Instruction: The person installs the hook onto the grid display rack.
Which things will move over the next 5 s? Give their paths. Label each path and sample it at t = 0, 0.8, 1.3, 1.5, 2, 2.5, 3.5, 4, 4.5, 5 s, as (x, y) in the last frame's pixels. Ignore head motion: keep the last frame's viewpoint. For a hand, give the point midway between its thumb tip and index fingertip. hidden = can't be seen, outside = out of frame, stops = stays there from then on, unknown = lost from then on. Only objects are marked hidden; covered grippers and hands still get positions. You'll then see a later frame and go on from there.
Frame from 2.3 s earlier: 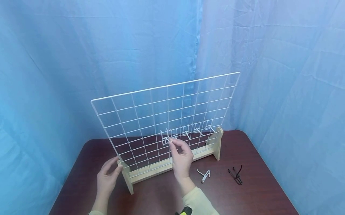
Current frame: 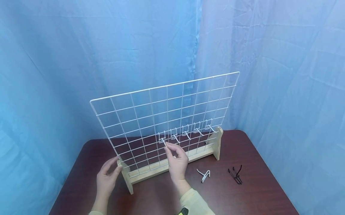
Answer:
right hand: (169, 146) (172, 148) (181, 155) (187, 158) (201, 166) (208, 171) stops

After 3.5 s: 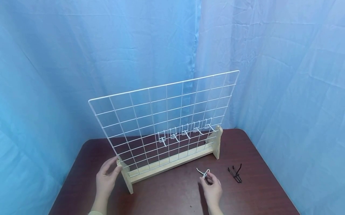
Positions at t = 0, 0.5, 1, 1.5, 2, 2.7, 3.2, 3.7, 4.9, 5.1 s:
white wire hook: (204, 174) (204, 173) (202, 172) (199, 172) (196, 174) (196, 174) (196, 174) (196, 174) (199, 170) (200, 169)

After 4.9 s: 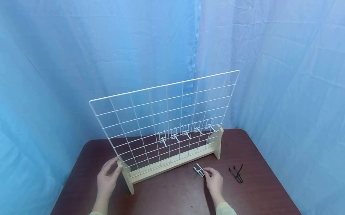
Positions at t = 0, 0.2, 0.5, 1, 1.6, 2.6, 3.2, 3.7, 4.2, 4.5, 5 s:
white wire hook: (199, 170) (201, 169) (201, 169) (200, 169) (200, 169) (190, 163) (177, 158) (166, 157) (158, 152) (156, 145) (152, 143)
right hand: (206, 169) (207, 168) (208, 167) (206, 165) (205, 164) (195, 161) (184, 159) (173, 159) (165, 155) (162, 150) (158, 147)

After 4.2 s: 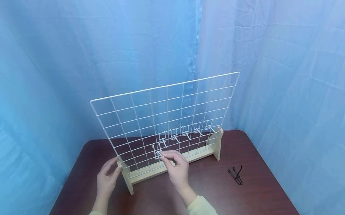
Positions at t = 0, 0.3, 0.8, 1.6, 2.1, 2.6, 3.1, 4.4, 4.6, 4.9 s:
white wire hook: (158, 152) (156, 146) (152, 143) stops
right hand: (164, 155) (162, 151) (158, 147) (154, 146) (155, 148) (160, 153) (170, 160) (202, 167) (206, 168) (213, 168)

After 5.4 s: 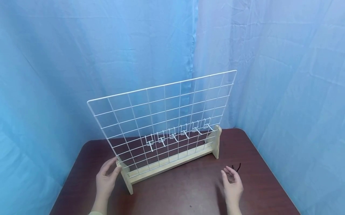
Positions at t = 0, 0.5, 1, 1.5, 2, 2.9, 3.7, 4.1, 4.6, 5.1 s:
black wire hook: (236, 170) (236, 170) (236, 170) (236, 170) (236, 170) (232, 171) (218, 163) (211, 159) (205, 153) (201, 147)
right hand: (227, 168) (241, 167) (247, 164) (244, 162) (242, 162) (239, 163) (228, 160) (221, 158) (215, 154) (211, 150)

